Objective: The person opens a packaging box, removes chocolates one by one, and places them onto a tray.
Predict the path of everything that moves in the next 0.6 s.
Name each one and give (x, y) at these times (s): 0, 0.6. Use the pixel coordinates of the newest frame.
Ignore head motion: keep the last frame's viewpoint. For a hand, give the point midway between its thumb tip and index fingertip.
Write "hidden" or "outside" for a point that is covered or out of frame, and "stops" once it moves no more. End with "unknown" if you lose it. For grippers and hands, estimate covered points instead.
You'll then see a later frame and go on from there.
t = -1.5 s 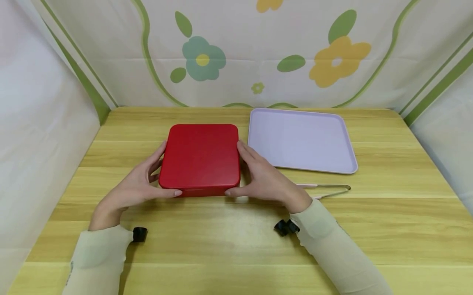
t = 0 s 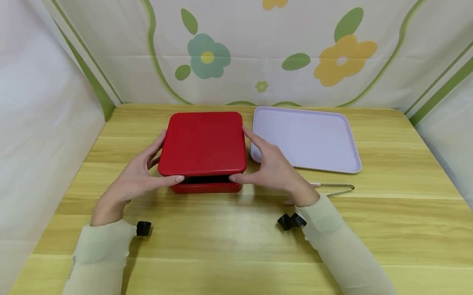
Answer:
red square tin lid: (204, 143) (204, 131)
left hand: (172, 152) (171, 137)
right hand: (236, 151) (244, 129)

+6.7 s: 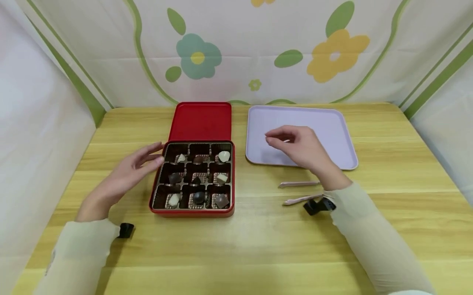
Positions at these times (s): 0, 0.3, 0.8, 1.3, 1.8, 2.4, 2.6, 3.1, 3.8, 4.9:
pink-tipped metal tongs: (308, 191) (308, 191) (308, 191) (308, 191) (317, 192) (316, 192) (316, 191) (307, 184) (303, 172) (260, 149)
left hand: (159, 151) (161, 167) (159, 184) stops
right hand: (267, 138) (296, 151) (321, 167) (324, 181) (323, 191) (320, 192) (319, 192) (313, 185) (310, 172) (268, 150)

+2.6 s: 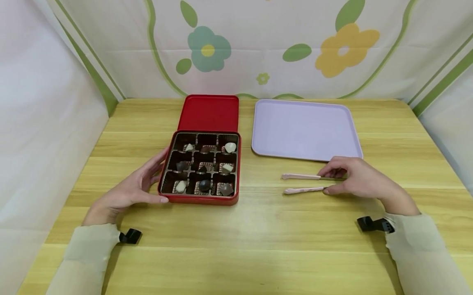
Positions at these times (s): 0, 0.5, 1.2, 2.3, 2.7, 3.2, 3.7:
pink-tipped metal tongs: (318, 183) (310, 175) (306, 163) (265, 140) (259, 141) (247, 138) (240, 140)
right hand: (322, 185) (317, 178) (313, 165) (273, 143) (265, 142) (254, 138) (245, 139)

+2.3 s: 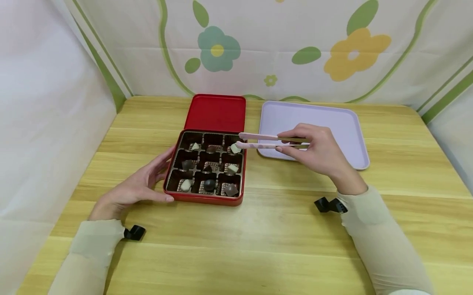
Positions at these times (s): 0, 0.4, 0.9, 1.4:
pink-tipped metal tongs: (273, 142) (266, 142) (255, 139) (248, 141)
right hand: (279, 145) (272, 144) (261, 140) (252, 140)

